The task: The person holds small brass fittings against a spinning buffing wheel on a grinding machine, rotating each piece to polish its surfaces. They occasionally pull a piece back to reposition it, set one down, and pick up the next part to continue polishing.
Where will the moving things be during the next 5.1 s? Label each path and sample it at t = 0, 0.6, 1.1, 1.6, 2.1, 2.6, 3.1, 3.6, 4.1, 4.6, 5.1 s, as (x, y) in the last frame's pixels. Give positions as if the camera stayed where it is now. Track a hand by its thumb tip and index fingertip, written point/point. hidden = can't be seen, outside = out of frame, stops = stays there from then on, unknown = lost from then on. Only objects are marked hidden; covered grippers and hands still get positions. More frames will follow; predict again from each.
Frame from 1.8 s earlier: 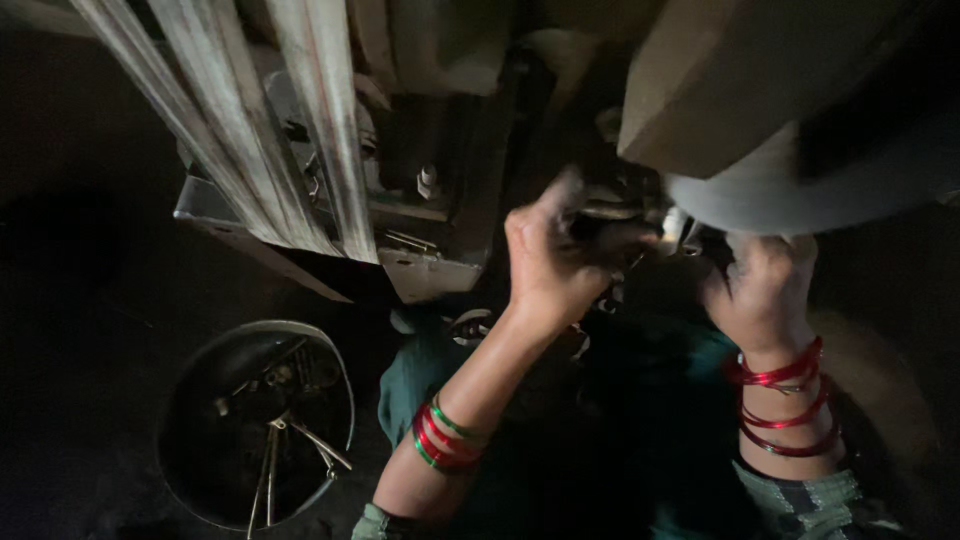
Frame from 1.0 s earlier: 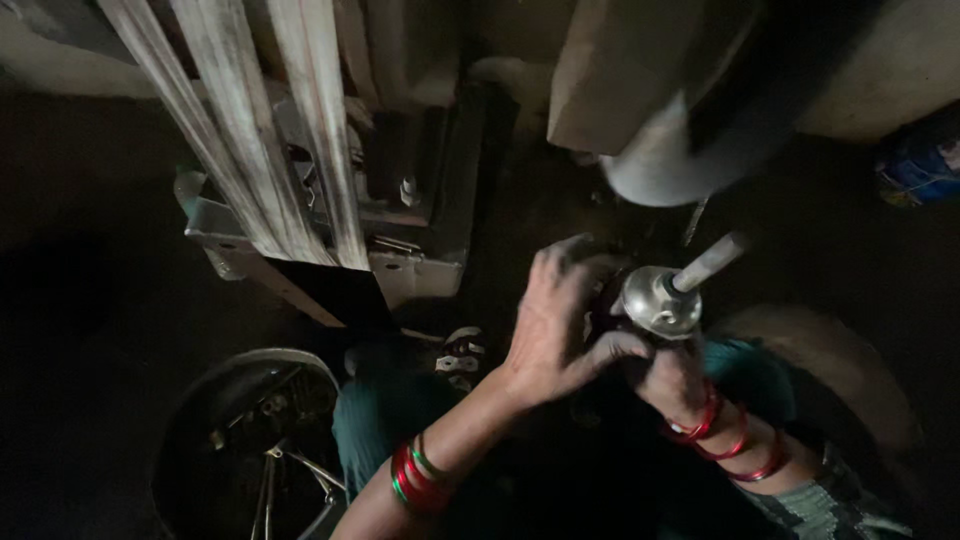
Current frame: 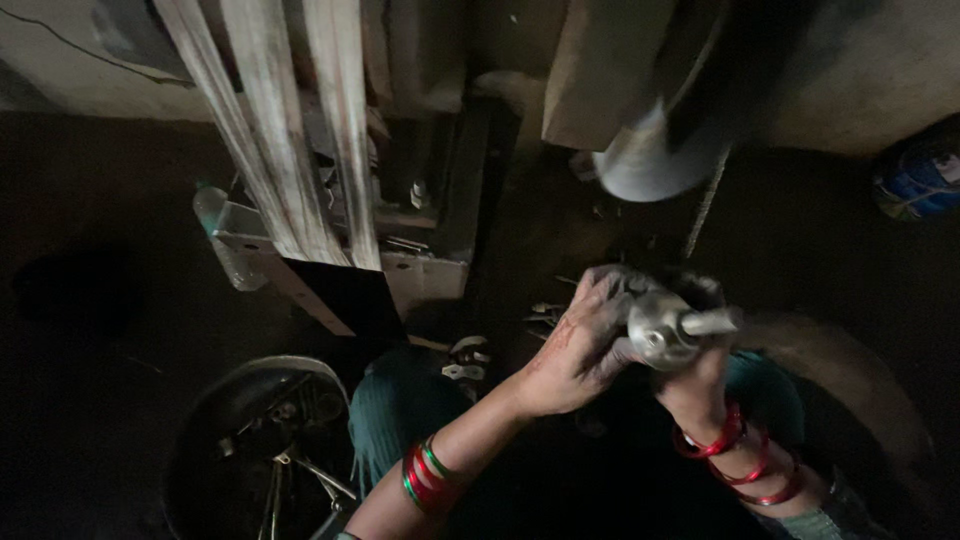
brass fitting with threaded rod: (665, 328) (620, 313) (626, 265) (620, 241) (609, 221) (611, 230) (611, 275) (627, 249) (619, 234) (617, 221) (620, 229)
left hand: (646, 348)/(649, 300) (617, 354)/(614, 275) (637, 311)/(586, 255) (639, 277)/(587, 236) (631, 251)/(573, 218) (633, 261)/(577, 213) (630, 314)/(580, 257) (652, 287)/(602, 230) (642, 271)/(593, 207) (632, 253)/(579, 166) (622, 265)/(585, 185)
right hand: (628, 339)/(666, 304) (681, 298)/(691, 280) (681, 256)/(695, 251) (690, 234)/(731, 226) (712, 219)/(724, 230) (717, 237)/(761, 221) (669, 271)/(701, 229) (696, 228)/(715, 232) (685, 208)/(703, 206) (700, 219)/(734, 206) (707, 229)/(727, 217)

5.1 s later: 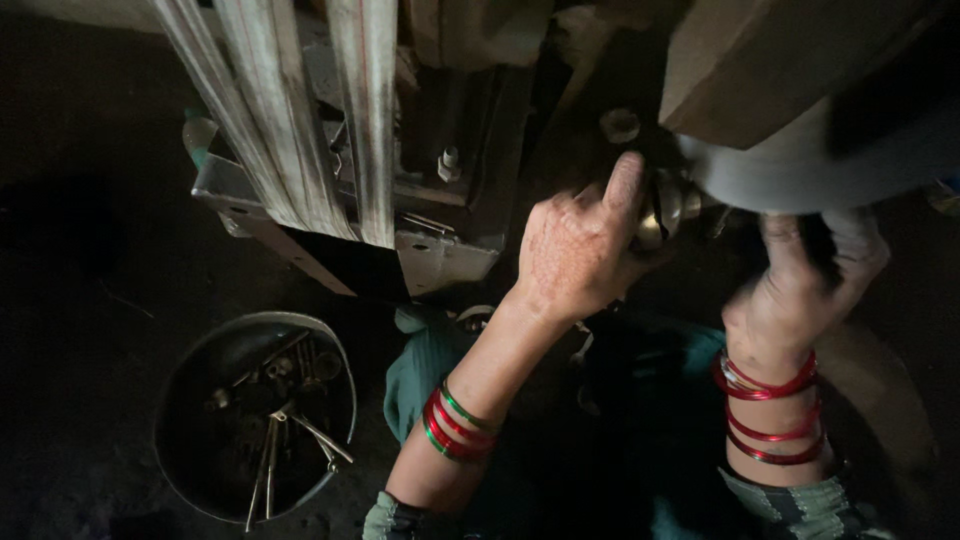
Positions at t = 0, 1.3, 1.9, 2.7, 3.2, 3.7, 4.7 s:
brass fitting with threaded rod: (666, 207) (648, 198) (638, 194) (641, 182) (648, 174) (660, 200) (648, 202)
left hand: (663, 250)/(636, 152) (619, 242)/(629, 125) (620, 236)/(623, 154) (642, 223)/(641, 140) (660, 210)/(657, 129) (654, 236)/(650, 175) (635, 241)/(629, 157)
right hand: (768, 217)/(798, 205) (739, 261)/(755, 260) (727, 259)/(739, 260) (733, 250)/(754, 245) (743, 232)/(754, 247) (752, 257)/(770, 269) (748, 262)/(800, 258)

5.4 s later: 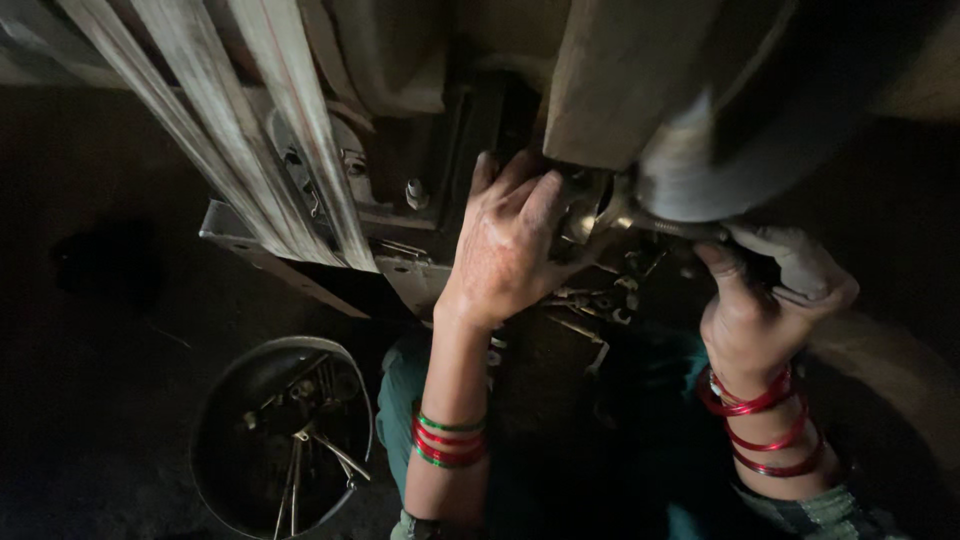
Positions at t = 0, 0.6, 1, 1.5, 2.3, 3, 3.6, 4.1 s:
brass fitting with threaded rod: (605, 210) (616, 196) (615, 188) (631, 172) (603, 242) (596, 231) (590, 258) (592, 248)
left hand: (601, 244)/(567, 185) (611, 233)/(590, 151) (622, 223)/(595, 161) (623, 213)/(608, 151) (588, 274)/(576, 213) (605, 255)/(572, 195) (592, 294)/(562, 202) (562, 278)/(555, 204)
right hand: (712, 240)/(735, 235) (716, 231)/(747, 220) (717, 211)/(735, 227) (742, 218)/(779, 200) (677, 282)/(709, 257) (685, 240)/(712, 229) (653, 273)/(643, 252) (638, 271)/(633, 255)

